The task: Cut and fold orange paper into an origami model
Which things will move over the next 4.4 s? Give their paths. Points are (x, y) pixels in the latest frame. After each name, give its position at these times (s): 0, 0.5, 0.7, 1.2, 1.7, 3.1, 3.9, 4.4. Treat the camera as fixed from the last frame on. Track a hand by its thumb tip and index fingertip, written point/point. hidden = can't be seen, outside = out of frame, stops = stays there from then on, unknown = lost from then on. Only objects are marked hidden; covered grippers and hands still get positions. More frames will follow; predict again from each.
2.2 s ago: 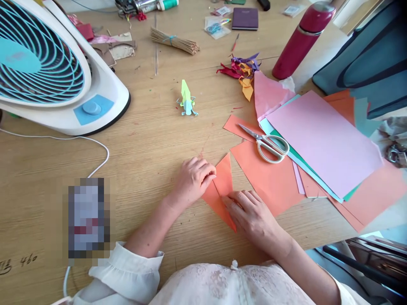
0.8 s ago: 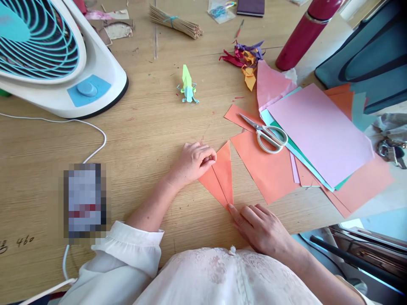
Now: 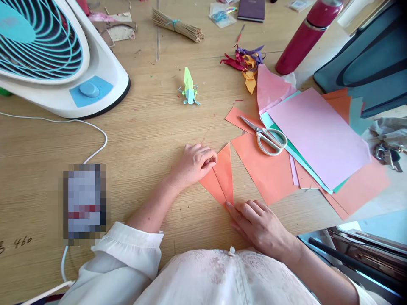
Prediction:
folded orange origami paper: (220, 177) (221, 178) (220, 177) (217, 176) (221, 180) (222, 157) (232, 161) (231, 155)
left hand: (211, 162)/(213, 164) (210, 162)/(213, 164) (213, 170)/(214, 161) (210, 159)/(210, 160) (218, 165)/(213, 158) (223, 146)/(228, 142) (224, 142)/(222, 148) (222, 147)/(222, 146)
right hand: (234, 221)/(227, 206) (240, 229)/(230, 217) (232, 218)/(223, 205) (232, 217)/(221, 204) (239, 196)/(232, 182) (230, 141)/(224, 149) (244, 132)/(232, 143) (242, 132)/(233, 133)

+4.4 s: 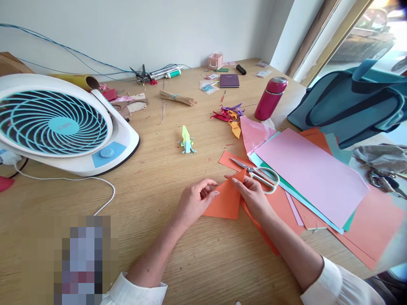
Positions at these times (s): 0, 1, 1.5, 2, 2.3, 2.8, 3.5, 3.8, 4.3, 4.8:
folded orange origami paper: (228, 199) (221, 194) (218, 185) (219, 187) (220, 189) (217, 188) (215, 184) (215, 186) stops
left hand: (218, 192)/(218, 190) (216, 188)/(213, 194) (209, 181)/(211, 185) (211, 185)/(209, 183) (212, 185)/(209, 185) (210, 184)/(209, 184) (208, 182)/(206, 180) (208, 181)/(205, 182) (209, 182)/(206, 181) (206, 183)/(203, 182)
right hand: (233, 179)/(226, 177) (228, 184)/(228, 187) (227, 184)/(225, 184) (227, 184)/(227, 187) (228, 183)/(229, 183) (226, 185)/(230, 183) (227, 183)/(232, 184) (228, 183)/(234, 184) stops

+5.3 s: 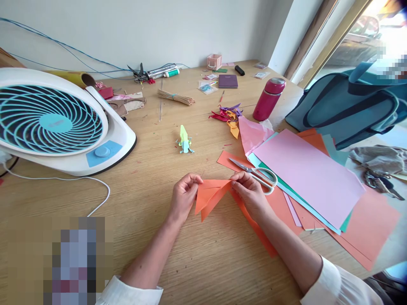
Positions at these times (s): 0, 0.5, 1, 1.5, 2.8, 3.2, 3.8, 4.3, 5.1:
folded orange origami paper: (211, 194) (218, 195) (219, 192) (221, 195) (223, 204) (225, 188) (220, 189) (222, 195) (221, 197)
left hand: (203, 183)/(201, 185) (200, 176)/(205, 181) (201, 174)/(216, 182) (215, 192)/(217, 182) (214, 203)/(234, 181) (217, 196)/(212, 173) (211, 186)/(211, 177) (213, 190)/(214, 186) (213, 190)/(215, 190)
right hand: (231, 181)/(233, 182) (234, 178)/(235, 179) (238, 177)/(238, 177) (239, 177)/(237, 176) (222, 201)/(217, 196) (237, 180)/(232, 181) (231, 187)/(230, 182) (228, 195)/(227, 190) (227, 194)/(228, 190)

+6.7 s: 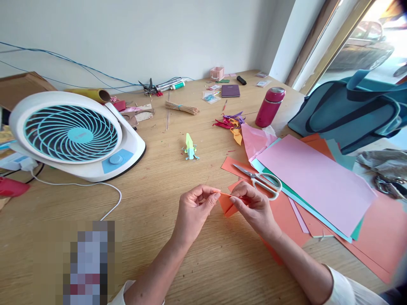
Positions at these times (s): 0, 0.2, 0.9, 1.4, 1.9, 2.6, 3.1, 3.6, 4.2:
left hand: (220, 193)/(220, 196) (220, 194)/(220, 197) (222, 203)/(225, 209) (217, 196)/(219, 204) (220, 202)/(223, 208) (217, 198)/(220, 206) (225, 202)/(225, 209) stops
right hand: (231, 198)/(236, 203) (231, 198)/(236, 204) (228, 207)/(230, 212) (233, 198)/(234, 200) (230, 202)/(233, 208) (231, 200)/(232, 202) (229, 203)/(231, 208) (232, 202)/(232, 203) (231, 204)/(233, 207)

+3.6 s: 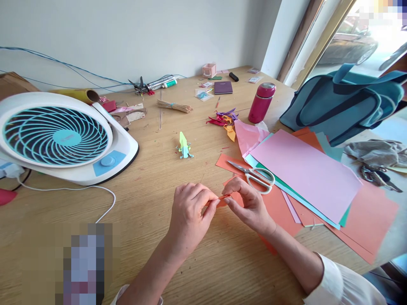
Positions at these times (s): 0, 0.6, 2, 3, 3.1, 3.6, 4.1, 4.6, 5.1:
left hand: (215, 197)/(217, 205) (218, 198)/(219, 206) (214, 194)/(214, 203) (215, 192)/(217, 186) (215, 193)/(218, 183) (213, 195)/(220, 193) (208, 197)/(216, 195) (208, 197)/(211, 199) (208, 195)/(212, 199)
right hand: (225, 198)/(226, 198) (225, 199)/(226, 203) (222, 200)/(224, 194) (223, 198)/(217, 201) (224, 200)/(218, 203) (222, 207)/(219, 211) (218, 207)/(213, 208) stops

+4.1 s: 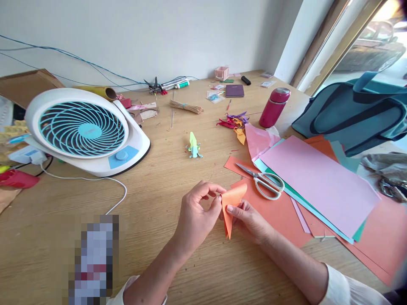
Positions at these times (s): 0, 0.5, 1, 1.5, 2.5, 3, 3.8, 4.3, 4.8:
folded orange origami paper: (231, 203) (232, 201) (233, 201) (237, 200) (233, 198) (225, 193) (221, 188) (236, 194) (241, 192)
left hand: (218, 197)/(226, 196) (218, 196)/(221, 199) (218, 194)/(221, 199) (225, 197)/(225, 201) (224, 191)/(221, 197) (218, 184)/(211, 190) (214, 182)/(207, 187) (227, 193)/(222, 199) (229, 195)/(226, 203)
right hand: (228, 208)/(222, 209) (227, 207)/(220, 209) (226, 206)/(221, 208) (226, 206)/(221, 201) (224, 202)/(220, 201) (220, 208)/(222, 221) (217, 214)/(224, 221) (238, 194)/(235, 187) (233, 197)/(231, 195)

